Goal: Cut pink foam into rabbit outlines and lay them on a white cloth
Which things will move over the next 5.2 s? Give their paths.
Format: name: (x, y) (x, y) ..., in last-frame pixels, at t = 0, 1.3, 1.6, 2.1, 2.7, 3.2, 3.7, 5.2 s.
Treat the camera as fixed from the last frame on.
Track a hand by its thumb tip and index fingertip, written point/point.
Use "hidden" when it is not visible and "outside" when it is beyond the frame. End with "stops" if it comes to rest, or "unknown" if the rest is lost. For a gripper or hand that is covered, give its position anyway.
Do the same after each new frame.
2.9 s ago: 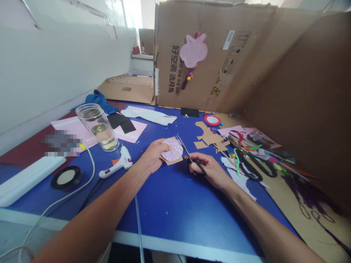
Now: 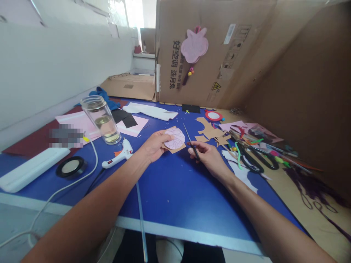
small black-handled scissors: (191, 144) (187, 147) (187, 147) (187, 146) (189, 147) (196, 145) (201, 140) (205, 138)
round pink patterned cutout: (174, 138) (172, 136) (172, 136) (171, 136) (173, 132) (180, 139) (185, 153) (189, 151)
left hand: (175, 138)/(177, 132) (172, 137)/(174, 129) (172, 137)/(174, 129) (172, 138)/(174, 130) (174, 132)/(174, 130) (183, 138)/(181, 138) (191, 154)/(188, 153) (191, 153)/(190, 150)
right hand: (186, 150)/(186, 145) (184, 153)/(184, 152) (183, 154)/(184, 153) (182, 153)/(183, 151) (184, 151)/(185, 148) (194, 152)/(192, 148) (193, 149)/(194, 139) (195, 148)/(198, 136)

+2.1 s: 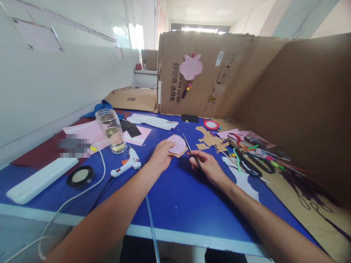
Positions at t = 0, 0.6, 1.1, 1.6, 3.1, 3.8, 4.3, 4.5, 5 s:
small black-handled scissors: (191, 153) (192, 154) (198, 153) (204, 147) (208, 145) (206, 145) (198, 150) (198, 149) (194, 152)
round pink patterned cutout: (176, 144) (177, 141) (185, 146) (190, 159) (194, 157) (189, 151) (178, 140) (179, 141) (174, 143)
left hand: (177, 145)/(178, 138) (179, 140)/(179, 139) (187, 146)/(185, 145) (196, 160)/(193, 159) (196, 159)/(194, 156) (192, 151)/(192, 147) (182, 143)/(179, 138) (183, 146)/(182, 138) (179, 139)/(176, 137)
right hand: (188, 159)/(187, 158) (189, 158)/(189, 156) (198, 159)/(195, 155) (198, 155)/(197, 146) (200, 154)/(201, 143) (198, 152)/(200, 144) (192, 157)/(191, 152) (193, 154)/(191, 152) (190, 157)/(189, 155)

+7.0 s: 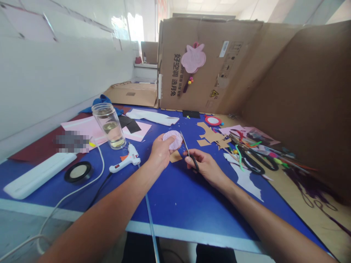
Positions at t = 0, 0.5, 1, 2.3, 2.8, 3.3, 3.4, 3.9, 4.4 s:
small black-handled scissors: (189, 152) (189, 152) (189, 152) (189, 153) (190, 153) (190, 154) (190, 154) (190, 152) (197, 149)
right hand: (184, 158)/(183, 157) (184, 158)/(183, 156) (184, 157)/(183, 156) (185, 158)/(184, 157) (186, 158)/(184, 157) (185, 158)/(184, 157) (185, 159)/(184, 157) (185, 157)/(184, 156) (192, 157)/(193, 153)

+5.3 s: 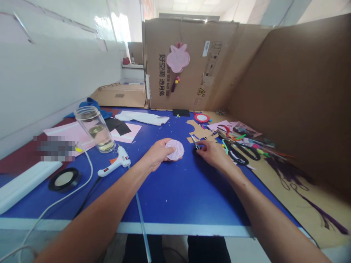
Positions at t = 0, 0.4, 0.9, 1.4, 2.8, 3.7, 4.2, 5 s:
round pink patterned cutout: (174, 150) (178, 157) (186, 160) (187, 158) (189, 175) (188, 166) stops
notched brown cardboard piece: (164, 155) (164, 155) (164, 155) (165, 152) (169, 141) (183, 148) (185, 145) (181, 146)
left hand: (178, 151)/(179, 144) (182, 157)/(184, 149) (166, 142)/(167, 139) (168, 156)/(165, 145) (162, 138)/(158, 135) (173, 141)/(172, 137) (169, 141)/(167, 135) (181, 148)/(179, 147)
right hand: (198, 150)/(196, 145) (179, 154)/(179, 150) (185, 155)/(189, 157) (186, 152)/(190, 155) (188, 171)/(188, 172) (188, 145)/(192, 147) (191, 142)/(195, 145) (185, 150)/(189, 149)

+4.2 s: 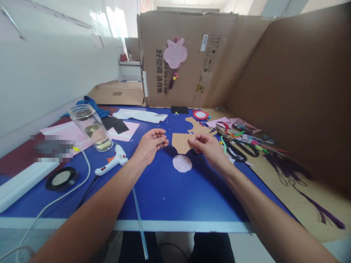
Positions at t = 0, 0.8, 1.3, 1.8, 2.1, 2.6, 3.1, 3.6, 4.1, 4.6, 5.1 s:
small black-handled scissors: (192, 137) (192, 137) (192, 137) (192, 137) (192, 137) (192, 137) (192, 137) (192, 137) (192, 137) (192, 137) (194, 145)
notched brown cardboard piece: (182, 142) (177, 144) (180, 143) (182, 142) (182, 143) (182, 143) (180, 149) (180, 156) (178, 152) (170, 137) (169, 137)
left hand: (166, 139)/(165, 133) (178, 145)/(176, 145) (178, 147)/(173, 150) (180, 149)/(179, 148) (178, 150)/(177, 150) (177, 146)/(175, 150) (177, 145)/(175, 147) (177, 147)/(175, 149) (175, 144)/(173, 146) (170, 139)/(169, 139) (168, 138)/(168, 138)
right hand: (188, 140)/(193, 143) (183, 148)/(187, 147) (180, 152)/(181, 150) (180, 152)/(182, 149) (180, 152)/(182, 150) (180, 151)/(182, 151) (179, 154)/(178, 153) (179, 154)/(182, 154) (179, 153)/(180, 153) (187, 145)/(189, 146) (195, 143)/(193, 142)

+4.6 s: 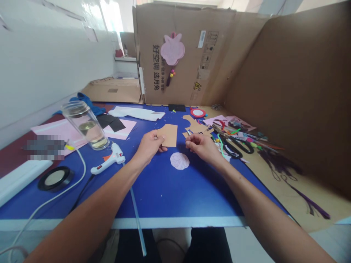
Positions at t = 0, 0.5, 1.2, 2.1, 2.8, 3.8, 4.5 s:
small black-handled scissors: (189, 134) (192, 142) (186, 144) (182, 148) (180, 147) (185, 137) (188, 136)
left hand: (167, 137)/(166, 137) (165, 136)/(165, 136) (170, 139)/(169, 139) (171, 139)/(174, 134) (168, 138)/(170, 134) (165, 139)/(162, 133) (169, 141)/(169, 138)
right hand: (184, 143)/(186, 144) (192, 140)/(190, 140) (191, 148)/(189, 144) (180, 150)/(178, 143) (179, 148)/(177, 140) (182, 141)/(181, 133) (182, 138)/(182, 132)

